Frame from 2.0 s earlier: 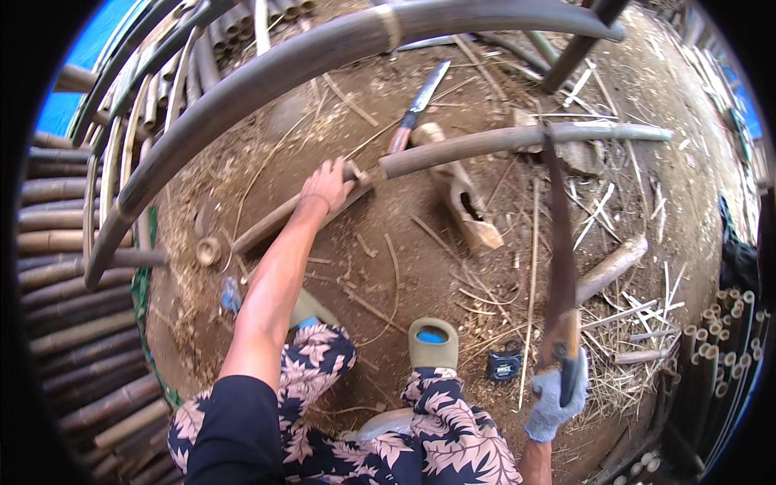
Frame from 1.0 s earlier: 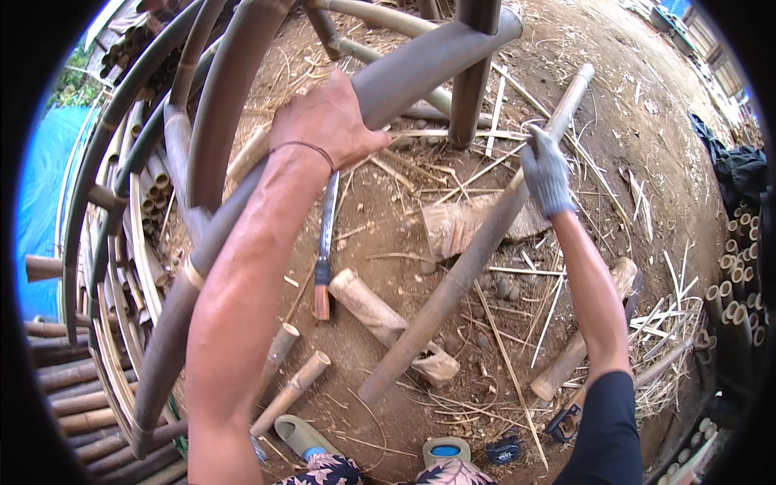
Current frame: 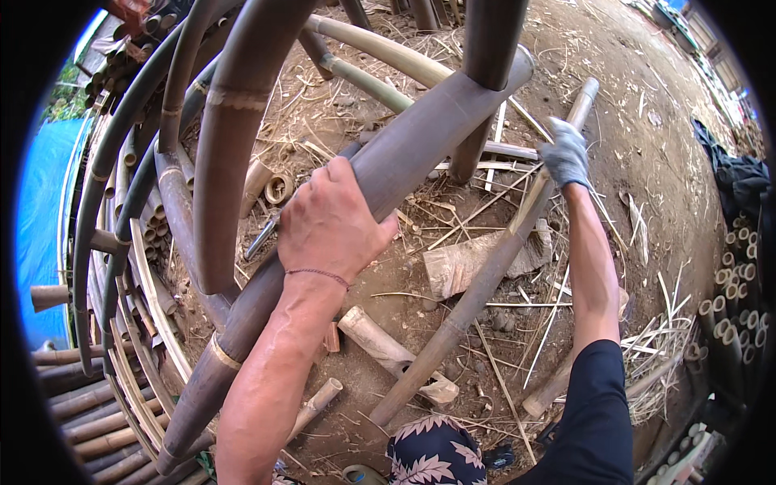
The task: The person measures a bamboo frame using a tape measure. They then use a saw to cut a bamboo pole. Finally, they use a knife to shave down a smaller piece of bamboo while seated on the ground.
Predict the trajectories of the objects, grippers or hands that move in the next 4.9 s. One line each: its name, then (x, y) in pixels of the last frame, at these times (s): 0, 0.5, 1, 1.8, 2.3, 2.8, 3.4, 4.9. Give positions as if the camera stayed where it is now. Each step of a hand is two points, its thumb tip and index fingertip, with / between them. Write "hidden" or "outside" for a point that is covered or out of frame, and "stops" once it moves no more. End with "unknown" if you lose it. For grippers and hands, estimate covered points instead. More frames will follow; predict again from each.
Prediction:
large knife with wooden handle: (261, 239) (261, 239) (261, 239) (261, 239) (261, 239) (261, 239) (347, 268) outside
long bamboo pole: (491, 273) (491, 273) (491, 273) (502, 254) (596, 262) stops
split bamboo slat: (492, 144) (544, 132) (569, 281) (257, 447) (356, 414) (332, 475) (277, 450) outside
left hand: (393, 210)/(351, 175) (410, 214)/(371, 180) (433, 189)/(386, 151) (158, 455)/(169, 444) (243, 423)/(257, 419) (356, 438)/(336, 408) outside/(260, 481) outside
right hand: (558, 144)/(555, 126) (564, 135)/(564, 132) (567, 350)/(584, 348) (426, 328)/(451, 323) (479, 452)/(479, 413) (350, 435)/(351, 423) (336, 311)/(347, 281) outside

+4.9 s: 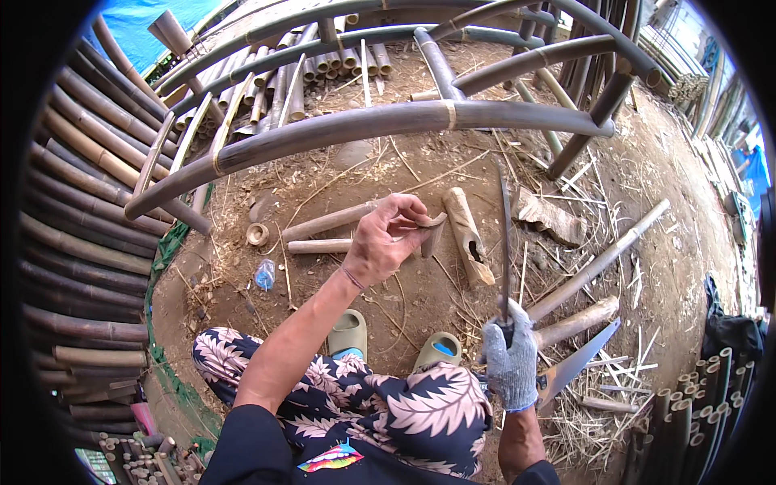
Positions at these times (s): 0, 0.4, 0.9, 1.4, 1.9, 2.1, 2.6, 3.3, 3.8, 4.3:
hand saw: (572, 366) (572, 366) (572, 366) (572, 366) (572, 366) (572, 366) (580, 359) (575, 371) (594, 346) (617, 328)
large knife with wooden handle: (506, 261) (460, 231) (530, 273) (533, 249) stops
short bamboo tube with gray end: (330, 221) (330, 221) (330, 221) (330, 221) (330, 221) (330, 221) (330, 221) (393, 211) (412, 266) (415, 269)
short tan bamboo tube: (325, 246) (325, 246) (325, 246) (325, 246) (325, 246) (353, 246) (375, 235) (339, 230) stops
split bamboo slat: (430, 233) (442, 240) (383, 211) (400, 257) (417, 267) stops
left hand: (425, 233)/(423, 213) (431, 246)/(434, 224) (340, 180)/(348, 180) (327, 272)/(338, 264) (377, 283)/(380, 292) (355, 254)/(355, 240) (375, 249)/(371, 230) (384, 240)/(377, 213) (429, 278)/(430, 260) (427, 278)/(427, 266)
right hand: (487, 328)/(501, 303) (459, 309)/(470, 288) (514, 305)/(535, 289) (482, 278)/(502, 263) (493, 321)/(510, 305) (544, 346)/(560, 332) (531, 384)/(550, 374) (522, 395)/(551, 385) (537, 378)/(560, 362) (568, 369)/(588, 353)

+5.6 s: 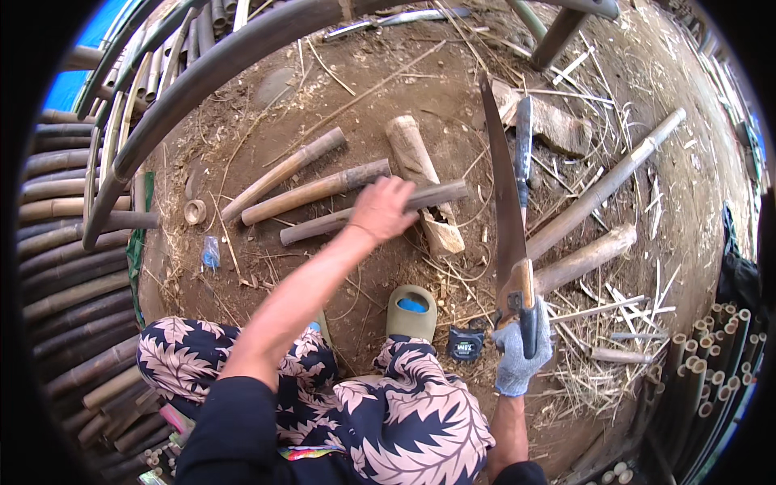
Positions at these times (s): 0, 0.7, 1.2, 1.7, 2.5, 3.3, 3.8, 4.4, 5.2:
hand saw: (509, 224) (464, 187) (443, 148) (435, 143) (453, 179) (472, 242) (463, 208) (444, 153) (456, 185)
split bamboo slat: (373, 213) (375, 197) (378, 193) stops
left hand: (404, 208)/(405, 182) (439, 170)/(405, 168) (444, 175)/(412, 175) (441, 176)/(410, 175) (423, 167)/(407, 172) (417, 167)/(407, 170) stops
right hand: (515, 329)/(537, 303) (493, 315)/(510, 283) (478, 276)/(488, 248) (476, 269)/(486, 242) (489, 294)/(497, 266) (503, 346)/(512, 323) (498, 319)/(506, 296) (482, 262)/(493, 231) (493, 294)/(505, 265)

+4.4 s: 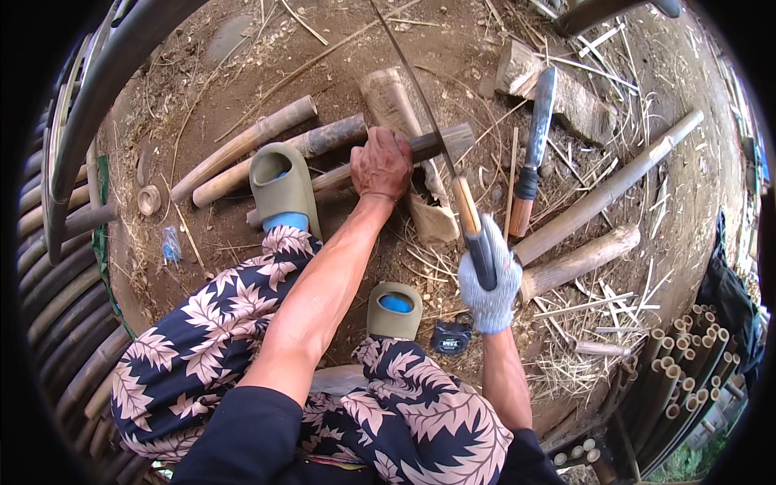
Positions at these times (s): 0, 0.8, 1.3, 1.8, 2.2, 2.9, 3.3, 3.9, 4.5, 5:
hand saw: (440, 139) (450, 176) (451, 184) (450, 175) (454, 183) (431, 117) (592, 197) (583, 200) stops
large knife with wooden handle: (533, 149) (533, 149) (533, 149) (533, 149) (533, 149) (533, 149) (533, 149) (539, 144) (524, 272) (506, 281)
split bamboo slat: (348, 173) (343, 174) (341, 173) (341, 173) (341, 172) (340, 176) (352, 162) (344, 162) (344, 151) (242, 190)
left hand: (402, 137)/(389, 140) (397, 136)/(385, 138) (393, 132)/(382, 135) (394, 134)/(382, 136) (395, 134)/(383, 135) (397, 132)/(384, 135) (340, 163)/(324, 142) (265, 199)/(270, 204) (281, 165)/(287, 173) (195, 177)/(181, 138)
right hand: (473, 266)/(489, 233) (481, 300)/(499, 271) (485, 306)/(498, 278) (483, 291)/(496, 264) (491, 316)/(503, 291) (474, 232)/(490, 205) (551, 271)/(575, 253) (522, 187)/(548, 166) (492, 307)/(515, 281) (453, 362)/(487, 323)

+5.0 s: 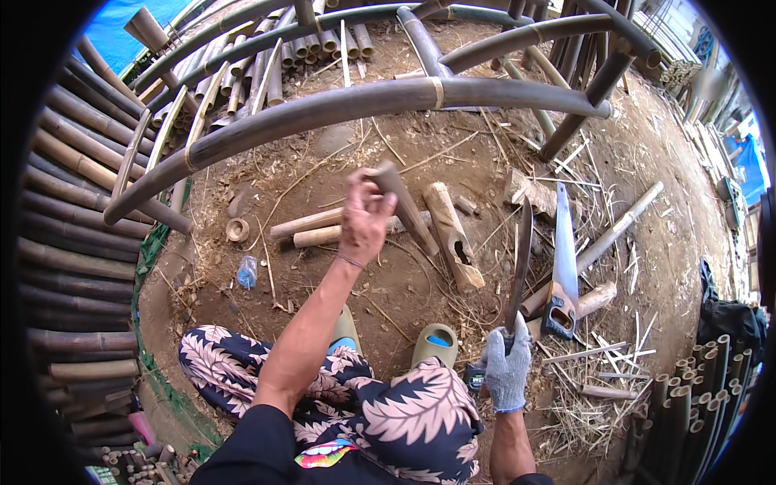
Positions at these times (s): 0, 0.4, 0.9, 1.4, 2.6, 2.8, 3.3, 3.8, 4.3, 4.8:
large knife with wooden handle: (520, 279) (458, 235) (439, 239) (452, 244) (439, 302) (477, 320) (446, 254) (426, 248) (512, 214) (470, 232)
split bamboo slat: (406, 209) (434, 234) (434, 242) (439, 250) (380, 228) (355, 276) (408, 266) (435, 238) (430, 254) (460, 251)
flat bamboo strip: hidden hidden hidden hidden (375, 242) (363, 257) stops
left hand: (388, 193)/(378, 175) (425, 232)/(425, 208) (429, 247)/(433, 224) (421, 209)/(425, 187) (354, 193)/(347, 185) (319, 280)/(315, 280) (390, 313)/(395, 319) (402, 298)/(402, 293) (395, 303)/(404, 296) (431, 309)/(435, 297)
right hand: (495, 337)/(513, 312) (460, 303)/(467, 284) (447, 308)/(458, 290) (458, 303)/(463, 296) (452, 338)/(462, 338) (484, 359)/(488, 355) (458, 291)/(473, 277) (440, 279)/(460, 283) (519, 245)/(524, 261) (489, 257)/(497, 266)

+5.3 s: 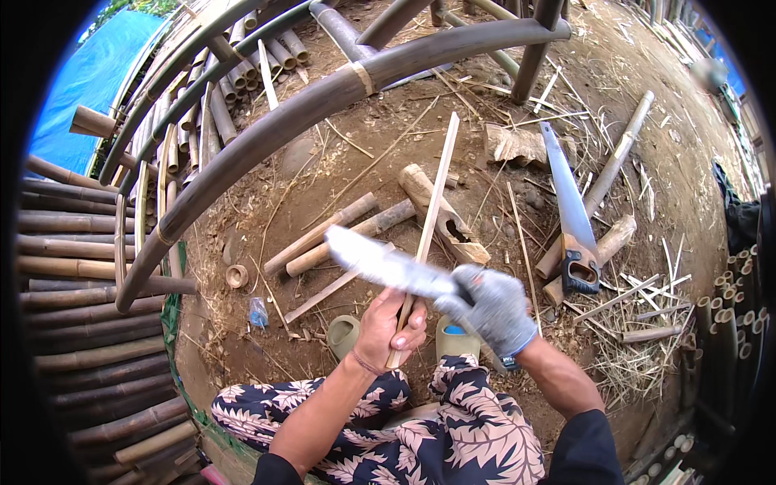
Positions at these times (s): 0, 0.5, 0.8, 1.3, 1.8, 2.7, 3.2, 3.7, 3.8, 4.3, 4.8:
large knife with wooden handle: (400, 272) (535, 155) (409, 281) (501, 182) (469, 230) (450, 232) (482, 206) (464, 206) (482, 201) (458, 217) (402, 286)
split bamboo slat: (426, 239) (453, 288) (420, 242) (450, 275) (411, 320) (429, 263) (407, 257) (443, 260) (444, 275) (415, 300) (427, 246)
left hand: (398, 284)/(424, 276) (391, 360)/(419, 344) (403, 294)/(413, 282) (407, 354)/(415, 336) (421, 284)/(428, 266) (399, 341)/(403, 323) (385, 327)/(394, 307) (413, 341)/(416, 315) (408, 354)/(413, 329) (383, 363)/(390, 340) (397, 300)/(421, 287)
right hand: (446, 292)/(464, 279) (533, 196)/(536, 211) (441, 299)/(465, 291) (510, 207)/(521, 223) (446, 242)/(447, 258) (469, 255)/(492, 255) (503, 241)/(518, 252) (479, 245)/(499, 249) (491, 232)/(510, 239) (464, 258)/(486, 260) (435, 302)/(462, 294)

